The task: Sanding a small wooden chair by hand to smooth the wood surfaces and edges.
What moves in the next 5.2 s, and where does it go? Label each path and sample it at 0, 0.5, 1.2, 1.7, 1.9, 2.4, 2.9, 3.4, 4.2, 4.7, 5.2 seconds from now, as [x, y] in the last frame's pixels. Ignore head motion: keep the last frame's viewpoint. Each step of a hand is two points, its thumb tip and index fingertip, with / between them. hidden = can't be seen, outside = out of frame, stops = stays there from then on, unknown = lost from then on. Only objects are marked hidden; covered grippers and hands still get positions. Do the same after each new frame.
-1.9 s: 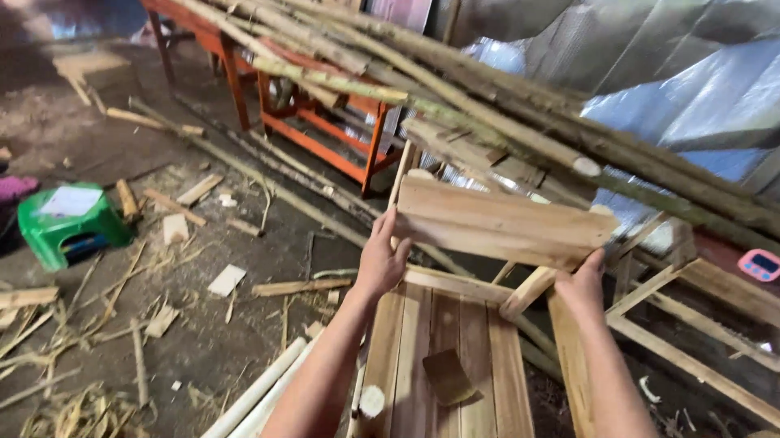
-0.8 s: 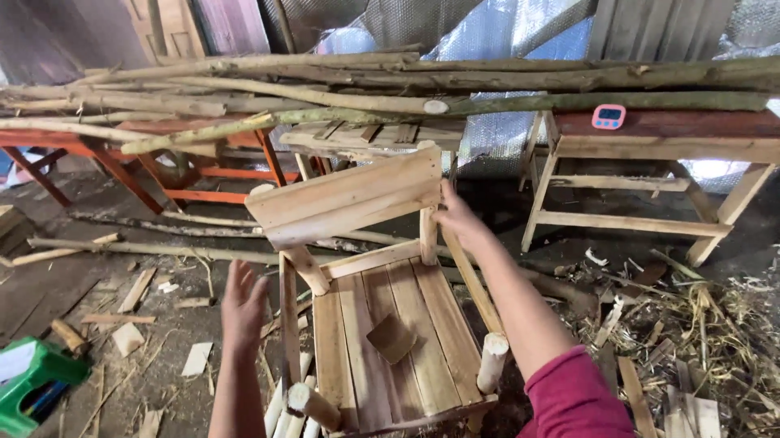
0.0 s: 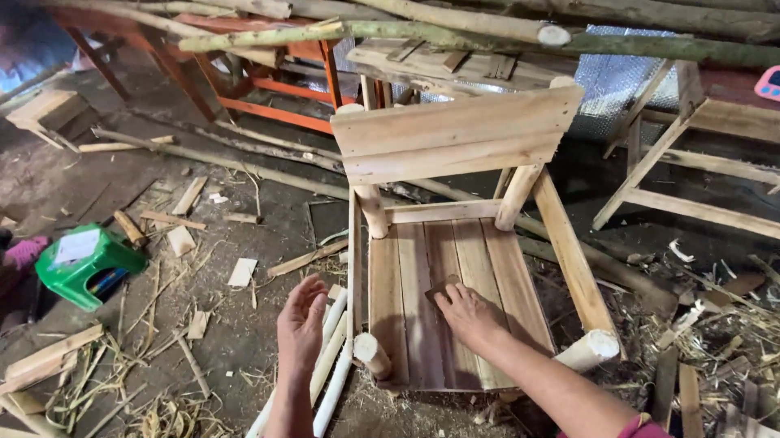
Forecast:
brown sandpaper piece: [444, 296] [523, 118] [439, 93] [571, 128] [545, 182] [540, 175] [553, 213] [600, 313] [517, 251] [465, 284] [430, 254]
left hand: [324, 300]/[319, 278] [357, 301]/[340, 265] [356, 307]/[343, 269] [354, 305]/[342, 264] [353, 305]/[342, 263] [352, 302]/[340, 260] [351, 298]/[340, 254] [348, 308]/[337, 265] [346, 308]/[335, 268] [351, 302]/[340, 273] [346, 298]/[339, 273]
right hand: [475, 315]/[441, 293] [531, 162]/[519, 134] [443, 113]/[432, 96] [583, 139]/[587, 107] [561, 187]/[558, 158] [549, 199]/[549, 170] [561, 240]/[557, 213] [648, 354]/[622, 324] [528, 263]/[524, 273] [464, 298]/[461, 278] [426, 261]/[414, 261]

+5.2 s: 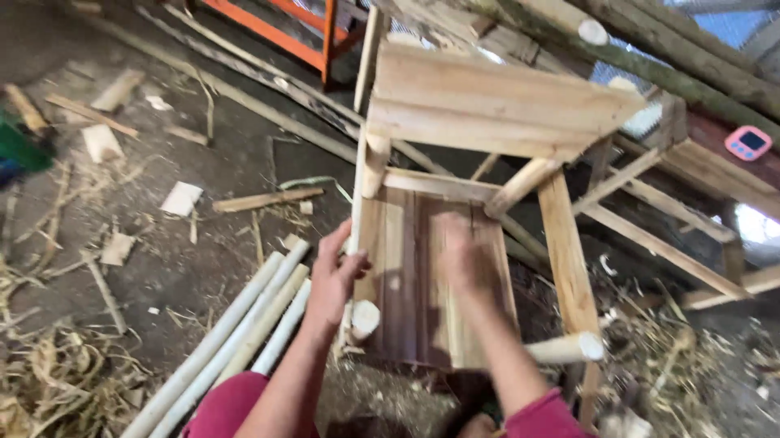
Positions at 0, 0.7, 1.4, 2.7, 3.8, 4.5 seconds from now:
brown sandpaper piece: [448, 224] [367, 281] [421, 268] [484, 269] [310, 351] [356, 192]
left hand: [363, 255]/[352, 226] [355, 253]/[353, 229] [330, 254]/[328, 234] [516, 306]/[527, 276] [305, 353]/[310, 351] [363, 199]/[370, 184]
right hand: [444, 230]/[428, 228] [366, 264]/[357, 262] [433, 268]/[425, 248] [586, 290]/[577, 257] [556, 303]/[548, 286] [559, 315]/[547, 293]

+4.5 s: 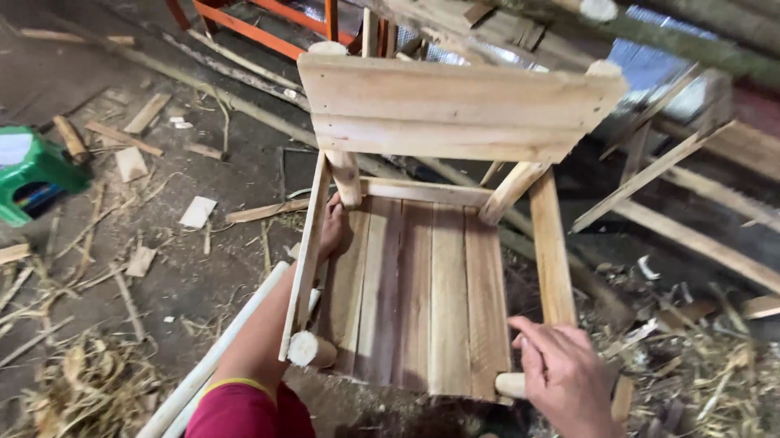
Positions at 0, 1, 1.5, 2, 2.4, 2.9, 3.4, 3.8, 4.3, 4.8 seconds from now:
brown sandpaper piece: [334, 201] [334, 426] outside outside [426, 318] [519, 358] [543, 366] [429, 316] [424, 324] [424, 324]
left hand: [342, 208]/[350, 191] [317, 423]/[324, 420] [478, 422]/[518, 430] outside [447, 348]/[453, 318] [518, 403]/[526, 367] [533, 407]/[554, 386] [433, 347]/[453, 316] [544, 383]/[535, 363] [534, 374]/[532, 372]
right hand: [528, 346]/[514, 320] [529, 334]/[513, 312] [518, 324]/[507, 307] [520, 335]/[503, 311] [548, 340]/[528, 311] [589, 322]/[600, 282] [584, 322]/[591, 287] [564, 314]/[563, 282] [561, 313]/[558, 280] [563, 314]/[554, 282]

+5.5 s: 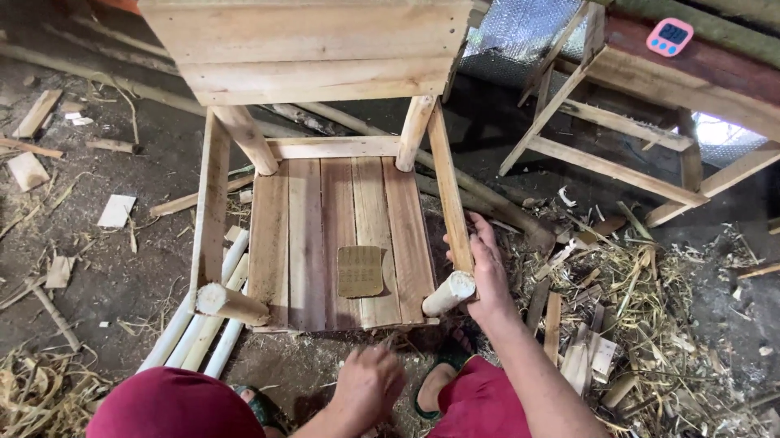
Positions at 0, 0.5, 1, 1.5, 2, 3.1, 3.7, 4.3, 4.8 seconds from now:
brown sandpaper piece: [361, 271] [361, 271] [361, 271] [361, 271] [361, 271] [361, 271] [361, 271] [349, 281] [244, 284]
left hand: [403, 378]/[397, 377] [452, 293]/[448, 288] [420, 393]/[427, 380] [450, 299]/[445, 291] [452, 293]/[445, 290] [362, 342]/[374, 329] unknown
right hand: [472, 238]/[469, 215] [473, 239]/[468, 216] [471, 239]/[468, 216] [472, 243]/[469, 218] [470, 242]/[465, 219] [386, 339]/[371, 311] [394, 212]/[382, 191] [385, 303]/[362, 270] [273, 314]/[257, 309]

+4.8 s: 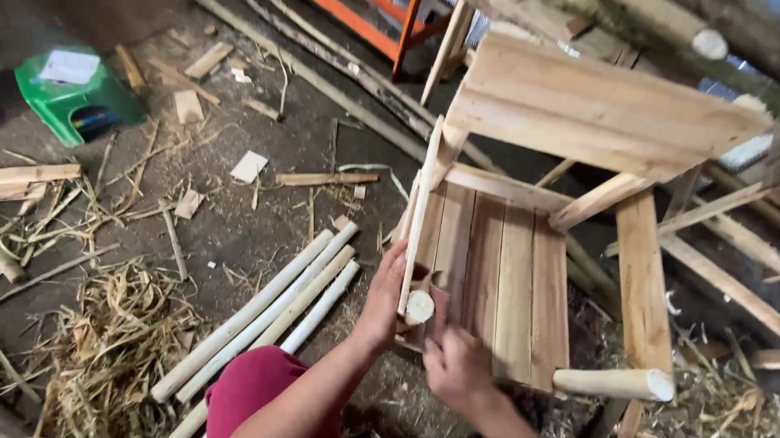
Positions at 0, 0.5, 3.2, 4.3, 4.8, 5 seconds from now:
brown sandpaper piece: [431, 307] [408, 325] [409, 311] [438, 264] [469, 374] [482, 371]
left hand: [400, 260]/[410, 245] [415, 281]/[424, 262] [400, 288]/[411, 283] [387, 261]/[392, 247] [369, 317]/[376, 318] [409, 343]/[415, 348]
right hand: [438, 342]/[425, 332] [414, 360]/[414, 369] [412, 347]/[403, 346] [438, 266]/[430, 255] [498, 415]/[464, 384] [519, 404]/[477, 386]

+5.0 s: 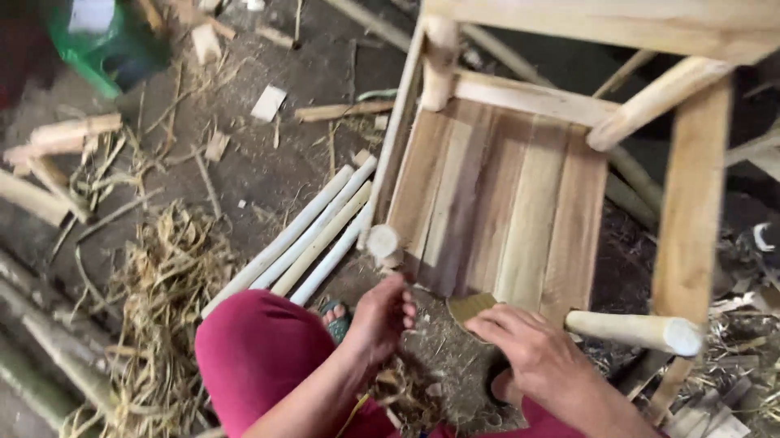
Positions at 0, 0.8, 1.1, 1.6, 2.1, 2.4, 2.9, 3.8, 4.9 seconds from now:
brown sandpaper piece: [473, 310] [495, 316] [493, 318] [510, 314] [498, 312] [493, 309] [370, 315] hidden outside
left hand: [398, 280]/[406, 285] [419, 345]/[415, 347] [412, 282]/[437, 262] [390, 333]/[410, 314] [421, 310]/[423, 275] [425, 353]/[418, 354] [354, 328]/[355, 308] [408, 116]/[411, 118] outside
right hand: [521, 344]/[471, 325] [527, 345]/[492, 326] [515, 340]/[492, 323] [545, 339]/[512, 318] [540, 330]/[503, 310] [532, 333]/[499, 313] [589, 386]/[610, 332] [649, 325]/[630, 296] [638, 316]/[618, 288]

